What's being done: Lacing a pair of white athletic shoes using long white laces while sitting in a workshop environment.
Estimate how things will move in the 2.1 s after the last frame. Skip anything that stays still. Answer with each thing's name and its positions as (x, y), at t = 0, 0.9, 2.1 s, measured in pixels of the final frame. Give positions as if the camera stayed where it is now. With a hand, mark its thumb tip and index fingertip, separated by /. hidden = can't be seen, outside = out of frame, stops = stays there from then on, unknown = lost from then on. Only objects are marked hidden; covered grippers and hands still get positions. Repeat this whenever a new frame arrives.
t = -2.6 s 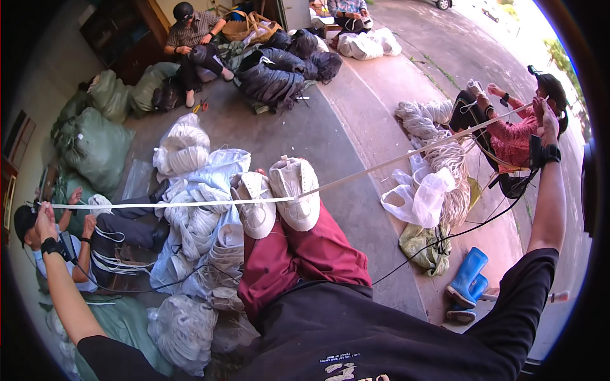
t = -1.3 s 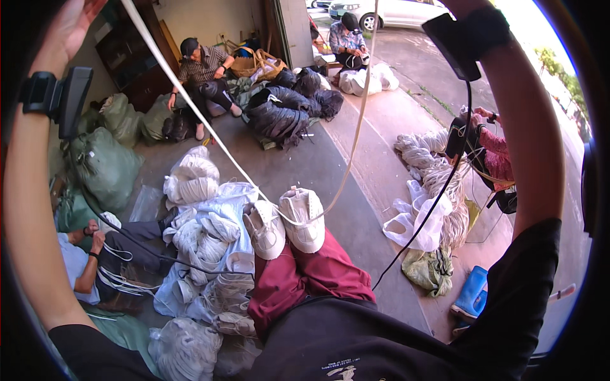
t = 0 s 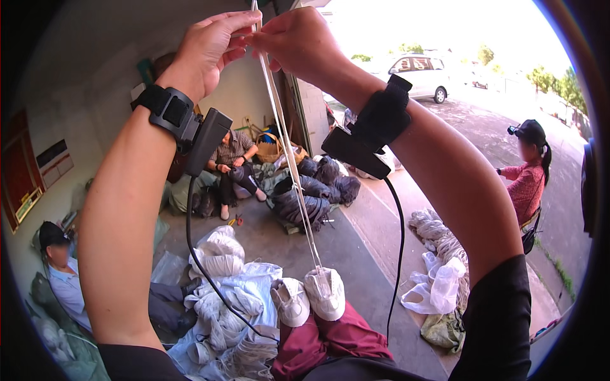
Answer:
long white shoelace: (291, 162) (304, 162) (314, 161)
left hand: (257, 13)/(257, 14) (278, 23)/(284, 26) (289, 26)/(296, 26)
right hand: (247, 39)/(263, 43) (278, 43)/(280, 49) (286, 48)/(286, 53)

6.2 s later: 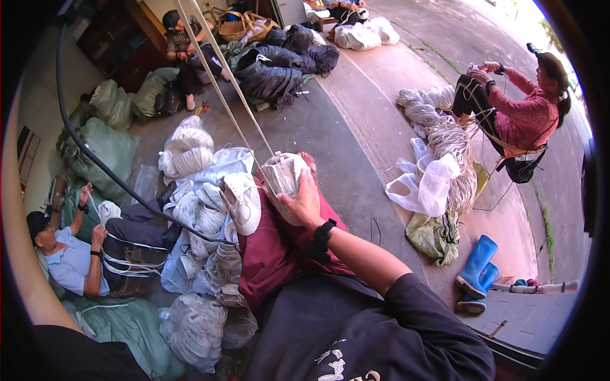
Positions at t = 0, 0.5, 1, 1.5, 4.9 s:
white athletic shoe: (286, 183) (286, 185) (284, 193) (284, 205) (273, 198)
long white shoelace: hidden hidden (197, 52) outside (180, 121)
right hand: (283, 192)/(309, 165) (290, 192)/(310, 168) (291, 198)/(307, 173) (291, 211)/(309, 182) (298, 201)/(308, 173)

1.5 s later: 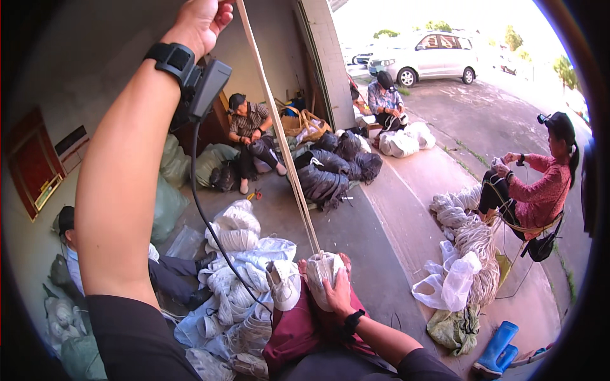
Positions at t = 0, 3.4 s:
long white shoelace: (282, 138) (286, 212)
left hand: outside (266, 99)/(268, 100)

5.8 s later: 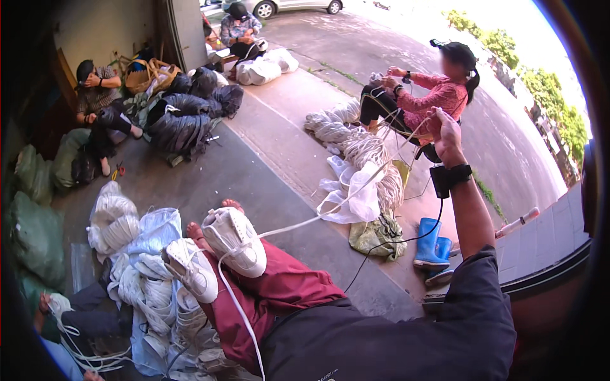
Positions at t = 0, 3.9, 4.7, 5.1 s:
long white shoelace: (267, 233) (231, 227) (334, 181) (354, 173)
left hand: (49, 321)/(39, 288) (80, 332)/(68, 307) (251, 231)/(251, 225) (261, 230)/(259, 234)
right hand: (442, 108)/(435, 106) (406, 110)/(399, 108) (458, 88)/(453, 87) (466, 92)/(461, 92)

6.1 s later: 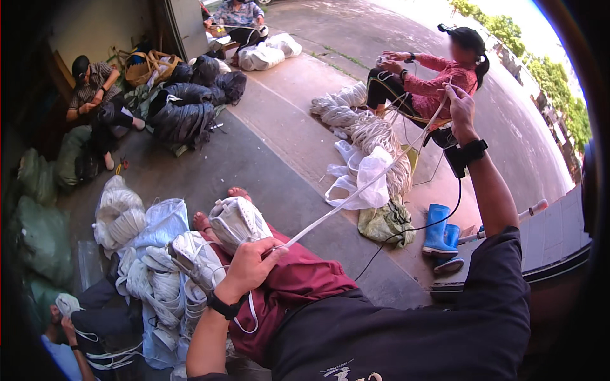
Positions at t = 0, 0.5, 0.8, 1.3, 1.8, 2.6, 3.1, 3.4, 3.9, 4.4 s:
long white shoelace: (329, 213) (279, 266) (267, 260) (264, 255) (260, 249) (263, 249) (267, 249) (266, 250) (265, 251) (260, 245)
left hand: (288, 248)/(286, 247) (308, 290)/(308, 282) (300, 289)/(297, 282) (296, 279)/(296, 273) (235, 219)/(236, 215) (243, 214)/(243, 221) (249, 216)/(250, 221) (249, 218)/(251, 220) (242, 212)/(242, 214) (242, 219)/(237, 217)
right hand: (451, 84)/(446, 82) (262, 226)/(264, 226) (249, 229)/(254, 230) (244, 228)/(251, 229) (246, 222)/(245, 194) (248, 218)/(245, 191) (247, 215)/(236, 183) (246, 216)/(236, 185) (245, 220)/(233, 188) (253, 221)/(255, 209)

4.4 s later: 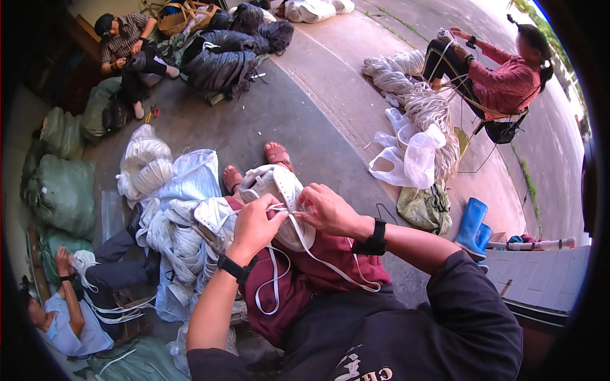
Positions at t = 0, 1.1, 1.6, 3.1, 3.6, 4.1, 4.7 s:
white athletic shoe: (280, 203) (290, 199) (289, 198) (292, 196) (294, 195) (290, 192) (288, 192)
long white shoelace: (305, 247) (221, 223) (302, 226) (287, 207) (291, 207) (291, 257) (292, 258)
left hand: (286, 210)/(280, 206) (127, 232)/(128, 235) (290, 209)/(283, 202) (291, 205)/(285, 203) (295, 205)/(288, 200) (302, 204)/(298, 200) (295, 197)/(285, 199)
right hand: (301, 215)/(304, 200) (314, 210)/(318, 210) (311, 208)/(312, 210) (309, 204)/(313, 205) (312, 206)/(316, 206) (304, 208)/(303, 167) (302, 217)/(302, 169)

